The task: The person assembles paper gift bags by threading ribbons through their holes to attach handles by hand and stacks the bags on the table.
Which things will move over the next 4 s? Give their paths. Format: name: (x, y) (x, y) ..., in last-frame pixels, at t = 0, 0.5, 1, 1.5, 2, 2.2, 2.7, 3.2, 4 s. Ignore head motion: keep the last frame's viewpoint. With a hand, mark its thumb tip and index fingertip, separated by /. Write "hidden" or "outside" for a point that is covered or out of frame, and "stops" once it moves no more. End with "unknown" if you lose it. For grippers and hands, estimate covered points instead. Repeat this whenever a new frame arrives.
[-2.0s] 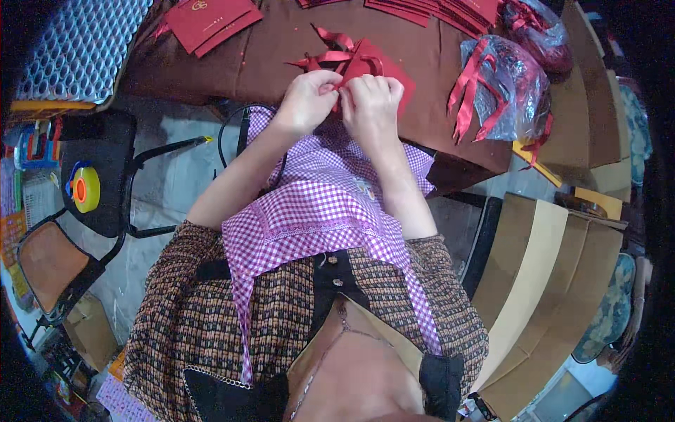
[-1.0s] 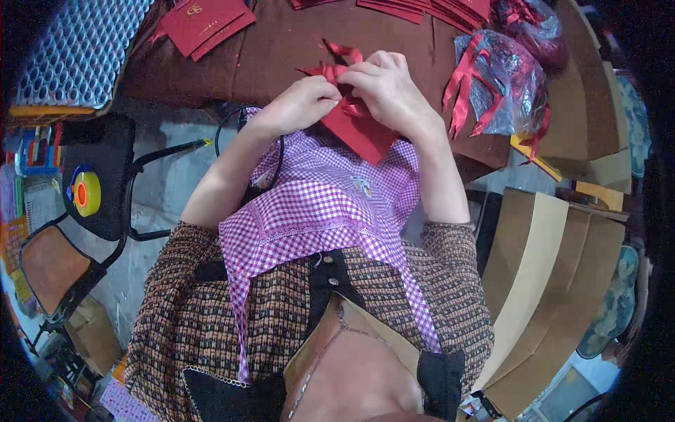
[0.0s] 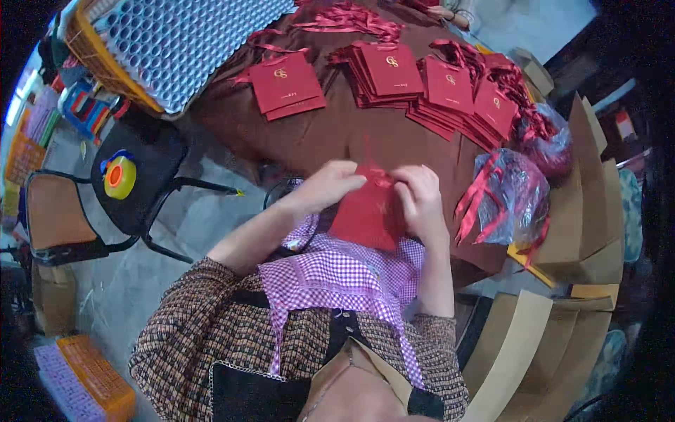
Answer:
red paper gift bag: (369, 211) (283, 72) (289, 72) (291, 73) (300, 88) (291, 83) (295, 86) (296, 92) (283, 79)
stack of red paper gift bags: (286, 85) (286, 85) (303, 87) (303, 89) (299, 92) (299, 91) (302, 87) (297, 78) (287, 69)
red satin ribbon: (378, 179) (279, 49) hidden hidden hidden hidden hidden hidden hidden
left hand: (364, 181)/(366, 185) (257, 56)/(253, 50) (301, 107)/(290, 73) (295, 102)/(285, 71) (277, 75)/(289, 52) (287, 100)/(312, 89) (301, 119)/(304, 87) (270, 75)/(297, 47) (286, 111)/(295, 84)
right hand: (398, 188)/(397, 180) (411, 183)/(409, 179) (403, 188)/(403, 184) (401, 188)/(401, 185) (402, 188)/(402, 183) (402, 189)/(402, 184) (349, 114)/(352, 102) (320, 94)/(330, 88) (316, 76)/(297, 86)

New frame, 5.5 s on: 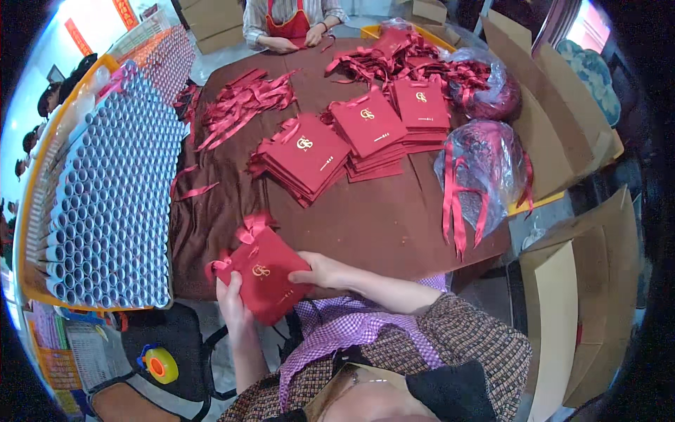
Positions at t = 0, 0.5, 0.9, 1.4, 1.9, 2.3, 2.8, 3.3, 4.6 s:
red paper gift bag: (267, 276) (277, 275) (282, 274) (209, 186) (227, 179) stops
stack of red paper gift bags: (267, 282) (279, 283) (286, 280) (218, 192) (236, 186) (238, 193) (239, 196) (235, 185) (229, 187)
red paper gift bag: (247, 80) (247, 80) (247, 80) (247, 80) (247, 80) (247, 80) (251, 72) (284, 25) (341, 247)
left hand: (232, 270)/(232, 255) (256, 286)/(258, 267) (263, 281)/(258, 266) (193, 195)/(190, 184) (211, 186)/(194, 187) (211, 193)/(193, 194) (209, 199)/(193, 197) (204, 185)/(202, 194) (310, 247)/(297, 226)
right hand: (289, 271)/(286, 258) (301, 277)/(294, 271) (302, 269)/(297, 264) (304, 245)/(295, 245) (280, 74)/(278, 72) (287, 70)/(278, 69) (279, 68)/(274, 63) (346, 18)/(336, 23) (443, 235)/(438, 228)

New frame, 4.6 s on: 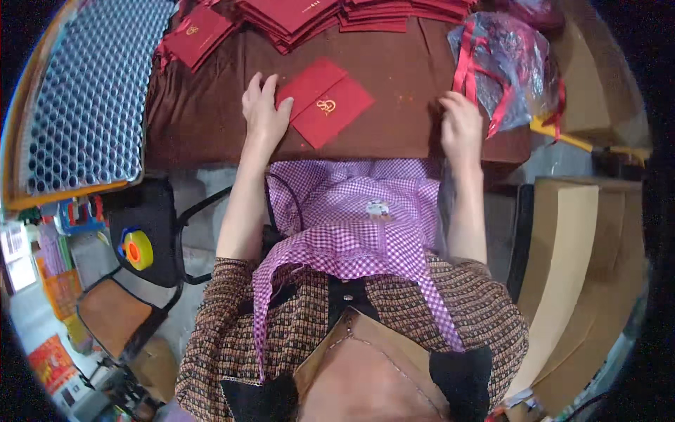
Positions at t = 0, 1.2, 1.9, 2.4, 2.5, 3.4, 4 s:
red paper gift bag: (324, 102) (301, 98) (346, 103) (359, 118) stops
red satin ribbon: (462, 69) (461, 68) (450, 71) (428, 77) (427, 78) (423, 78) (422, 82)
left hand: (287, 99)/(274, 75) (307, 82)/(322, 60) (324, 84)/(317, 71) (346, 110)/(348, 88) stops
right hand: (450, 112)/(445, 101) (440, 107)/(440, 101) (402, 77)/(404, 72) (364, 100)/(364, 93) (364, 100)/(365, 93) (357, 96)/(362, 94) (358, 98)/(363, 96)

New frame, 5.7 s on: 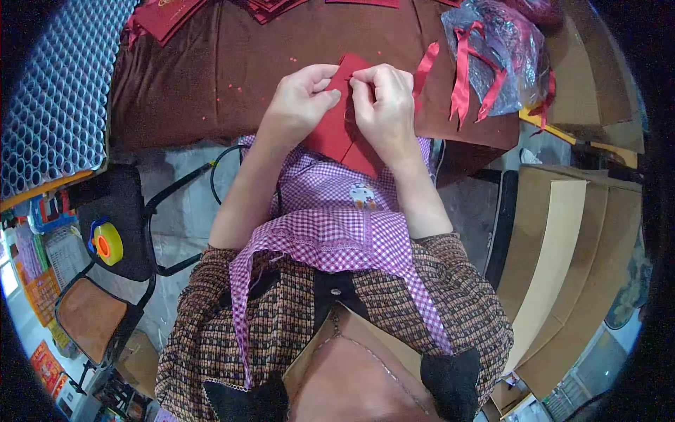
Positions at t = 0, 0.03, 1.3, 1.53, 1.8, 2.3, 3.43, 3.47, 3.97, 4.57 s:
red paper gift bag: (347, 116) (348, 117) (356, 119) (356, 119) (358, 124) (363, 111) (366, 96) stops
red satin ribbon: (422, 73) (423, 74) (424, 64) (364, 101) (352, 94) (361, 82) (361, 67) stops
left hand: (339, 93)/(338, 71) (340, 93)/(338, 71) (336, 91)/(344, 80) (333, 89)/(337, 84) (306, 75)/(308, 71) (327, 105)/(318, 97) (322, 105)/(326, 89) stops
right hand: (356, 81)/(362, 80) (356, 81)/(361, 80) (365, 80)/(365, 64) (364, 80)/(364, 69) (369, 86)/(367, 82) (375, 67)/(377, 58) (348, 99)/(350, 90) stops

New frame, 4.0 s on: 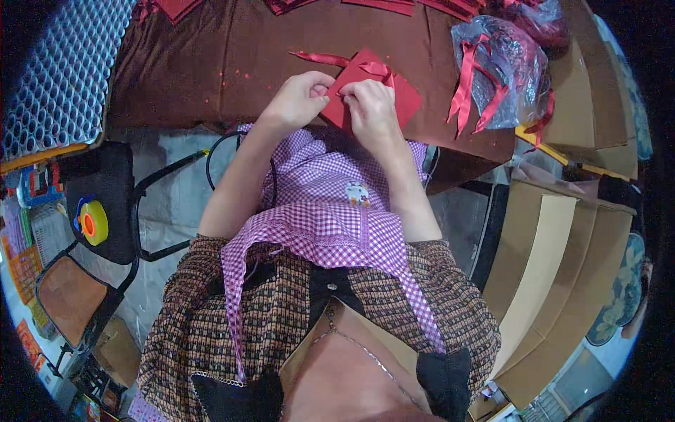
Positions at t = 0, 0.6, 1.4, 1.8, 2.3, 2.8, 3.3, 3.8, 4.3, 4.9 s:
red paper gift bag: (369, 95) (369, 94) (373, 94) (364, 105) (358, 119) (357, 126) (360, 112) (349, 119) (347, 123) (311, 89)
red satin ribbon: (371, 69) (371, 68) (373, 71) (340, 56) (352, 114) (350, 121) (360, 89) (356, 95) (354, 91) (315, 47)
left hand: (326, 101)/(332, 86) (328, 99)/(333, 85) (330, 97)/(337, 87) (326, 95)/(332, 81) (327, 98)/(337, 91) (333, 102)/(336, 98) (310, 80)/(318, 73) (328, 88)/(339, 82) (327, 88)/(338, 84) (293, 54)/(293, 28)
right hand: (350, 98)/(347, 92) (348, 97)/(348, 89) (347, 96)/(348, 88) (359, 82)/(350, 68) (359, 95)/(357, 89) (362, 101)/(360, 98) (374, 90)/(375, 84) (385, 80)/(377, 85) (403, 66)/(406, 73) (380, 56)/(381, 53)

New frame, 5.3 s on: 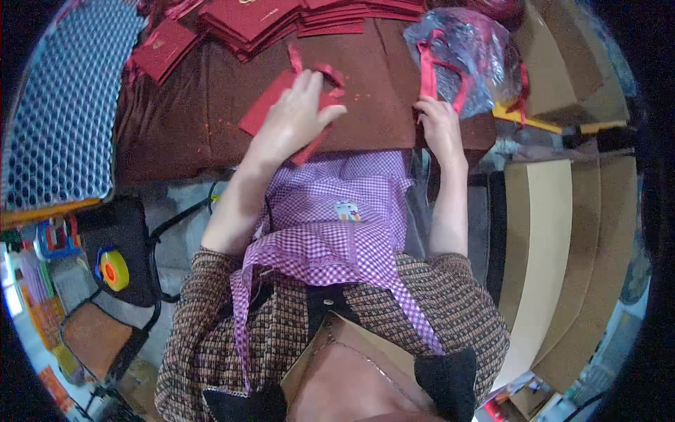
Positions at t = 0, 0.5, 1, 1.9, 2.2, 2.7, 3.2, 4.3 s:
red paper gift bag: (289, 116) (303, 124) (296, 115) (311, 127) (312, 126) (311, 128) (317, 130) (324, 129)
red satin ribbon: (327, 73) (349, 93) (296, 60) (293, 71) (293, 71) (293, 71) (287, 75) (279, 79)
red satin ribbon: (427, 74) (431, 80) (401, 67) (382, 87) (381, 85) (374, 87) (373, 85) (383, 75)
left hand: (333, 106)/(317, 82) (323, 116)/(328, 90) (291, 79)/(281, 77) (293, 105)/(297, 87) (293, 105)/(296, 89) (293, 107)/(297, 91) (296, 109)/(297, 93) (293, 100)/(295, 99)
right hand: (426, 116)/(420, 106) (441, 92)/(439, 87) (366, 87)/(362, 81) (311, 97)/(315, 95) (308, 96)/(315, 94) (304, 97)/(312, 97) (303, 100)/(310, 103) (301, 90)/(292, 86)

